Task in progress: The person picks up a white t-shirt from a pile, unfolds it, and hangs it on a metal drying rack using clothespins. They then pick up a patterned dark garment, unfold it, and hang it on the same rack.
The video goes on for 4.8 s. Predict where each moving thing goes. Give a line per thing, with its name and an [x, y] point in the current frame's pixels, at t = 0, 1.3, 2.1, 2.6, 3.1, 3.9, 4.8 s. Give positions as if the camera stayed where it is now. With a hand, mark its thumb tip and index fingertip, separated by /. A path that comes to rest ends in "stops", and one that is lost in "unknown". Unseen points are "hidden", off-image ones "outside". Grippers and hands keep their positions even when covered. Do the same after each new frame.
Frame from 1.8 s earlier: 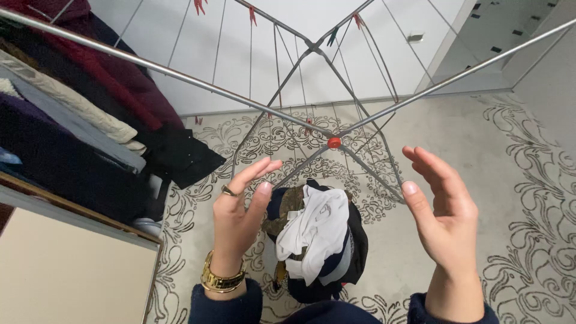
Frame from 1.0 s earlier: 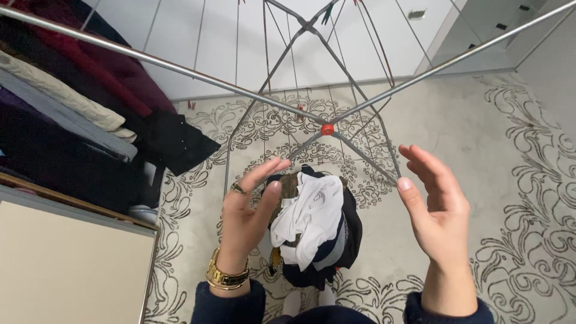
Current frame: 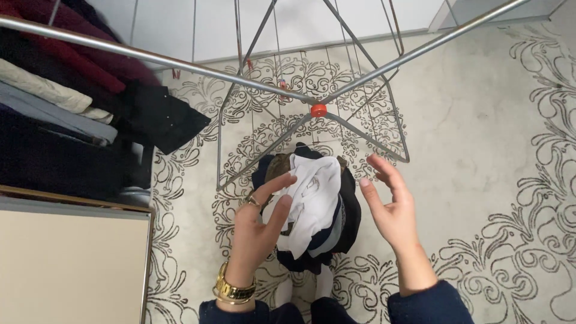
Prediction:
white t-shirt: [311, 200] [302, 198] [307, 200] [300, 219] [278, 268] outside outside
left hand: [286, 198]/[290, 176] [256, 193]/[264, 185] [270, 193]/[280, 175] [262, 204]/[269, 178] [278, 260]/[268, 239] [198, 224]/[211, 203] outside
right hand: [363, 182]/[372, 159] [320, 187]/[323, 184] [329, 175]/[327, 172] [319, 179]/[318, 176] [309, 188]/[309, 178] [554, 305]/[550, 279] [322, 320]/[340, 276]

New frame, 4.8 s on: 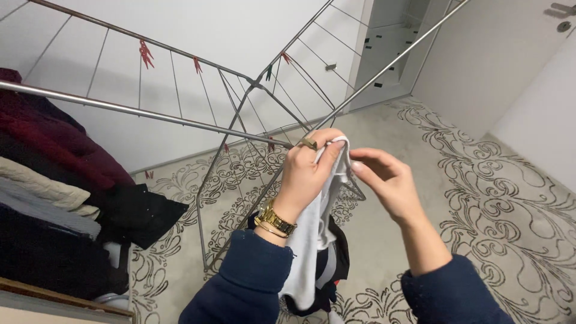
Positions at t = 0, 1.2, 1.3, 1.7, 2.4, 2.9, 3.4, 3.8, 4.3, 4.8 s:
white t-shirt: [313, 221] [359, 217] [362, 210] [372, 172] [351, 143] [358, 150] [381, 155] [370, 160] [346, 145] [349, 161]
left hand: [338, 143]/[341, 140] [379, 146]/[377, 148] [387, 135]/[387, 134] [407, 91]/[407, 92] [308, 38]/[305, 54] [319, 63]/[314, 57] [392, 118]/[395, 101] [383, 107]/[384, 102] [380, 102]/[381, 98] [367, 113]/[368, 110]
right hand: [352, 166]/[352, 151] [380, 132]/[379, 132] [385, 126]/[383, 126] [405, 131]/[399, 147] [425, 169]/[400, 172] [396, 141]/[392, 138] [384, 127]/[383, 130] [390, 131]/[386, 113] [380, 115]/[378, 108] [379, 112]/[376, 109]

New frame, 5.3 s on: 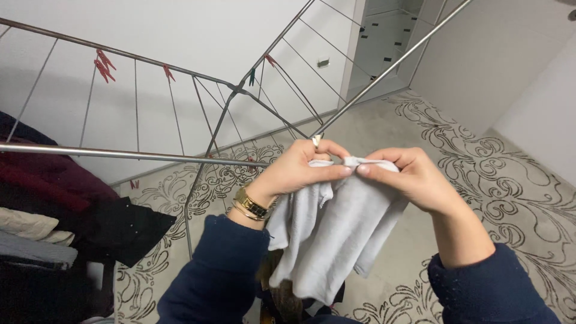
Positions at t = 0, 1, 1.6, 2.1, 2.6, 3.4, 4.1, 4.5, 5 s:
white t-shirt: [335, 225] [377, 208] [377, 201] [390, 176] [437, 151] [418, 240] [420, 199] [407, 218] [394, 204]
left hand: [350, 176]/[354, 164] [276, 135]/[280, 132] [287, 125]/[289, 123] [327, 88]/[322, 94] [329, 145]/[313, 153] [347, 131]/[346, 134] [355, 105]/[356, 108] [375, 95]/[379, 98] [412, 98]/[413, 101]
right hand: [361, 170]/[358, 171] [506, 180]/[493, 165] [537, 165]/[525, 163] [531, 134]/[526, 145] [545, 214]/[550, 232] outside outside [542, 122]/[530, 125] [458, 108]/[451, 108]

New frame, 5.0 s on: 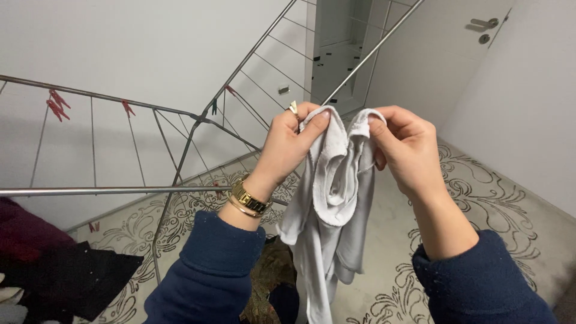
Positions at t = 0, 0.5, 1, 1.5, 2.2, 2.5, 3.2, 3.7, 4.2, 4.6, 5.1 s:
white t-shirt: [331, 202] [323, 194] [329, 201] [329, 190] [350, 151] [344, 142] [284, 138] [226, 130] [212, 116] [209, 93] [191, 50]
left hand: [330, 113]/[333, 115] [347, 124]/[346, 109] [358, 146]/[349, 131] [359, 121]/[348, 124] [389, 39]/[369, 46] [397, 33]/[385, 37] [270, 28]/[268, 30] [143, 28]/[154, 25] [110, 17]/[114, 15] outside outside
right hand: [368, 118]/[364, 119] [354, 108]/[347, 112] [345, 119]/[345, 116] [399, 152]/[393, 158] [318, 230]/[364, 188] [306, 218]/[332, 184] [279, 199]/[281, 197] [256, 187]/[272, 179] [253, 161]/[274, 166] [256, 141]/[258, 135] [236, 105]/[233, 101]

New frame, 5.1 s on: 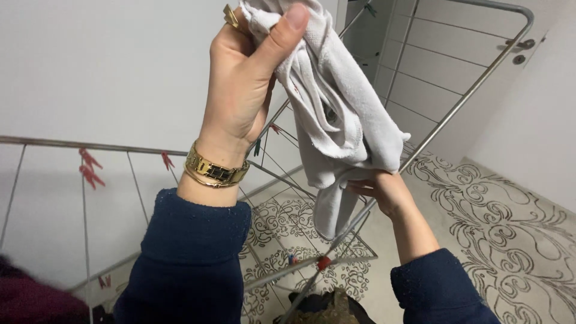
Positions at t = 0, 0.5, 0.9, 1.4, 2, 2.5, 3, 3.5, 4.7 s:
white t-shirt: [342, 126] [314, 107] [309, 128] [312, 165] [312, 197] [315, 198] [321, 192] [315, 187] [305, 159]
left hand: [300, 17]/[308, 21] [274, 20]/[271, 16] [281, 60]/[282, 59] [313, 120]/[310, 114] [332, 179]/[332, 171] [333, 181]/[336, 172] [311, 165]/[321, 157] [278, 137]/[285, 129] [245, 97]/[252, 93]
right hand: [353, 176]/[344, 169] [339, 158]/[343, 150] [326, 174]/[334, 167] [316, 198]/[330, 191] [330, 186]/[339, 174] [331, 181]/[334, 178] [344, 178]/[347, 178] [372, 177]/[374, 173] [381, 150]/[382, 148]

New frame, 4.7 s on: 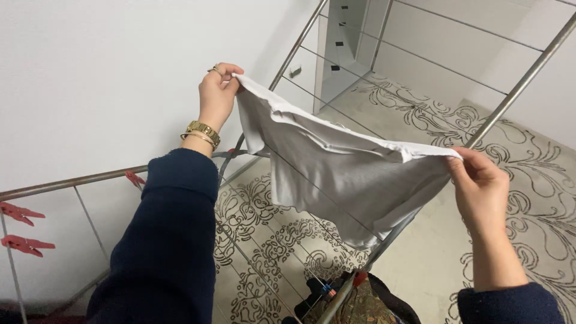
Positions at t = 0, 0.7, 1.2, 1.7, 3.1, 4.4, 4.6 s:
white t-shirt: [335, 171] [341, 172] [339, 167] [329, 180] [300, 200] [306, 200] [314, 205]
left hand: [232, 82]/[242, 76] [238, 81]/[240, 78] [240, 83]/[242, 80] [216, 87]/[220, 86] [226, 153]/[224, 154] [358, 216]/[360, 224] [372, 228]/[364, 236]
right hand: [450, 155]/[448, 151] [450, 154]/[446, 149] [461, 148]/[460, 141] [437, 191]/[429, 190] [337, 232]/[334, 239] [431, 265]/[421, 266] [433, 273]/[423, 275]

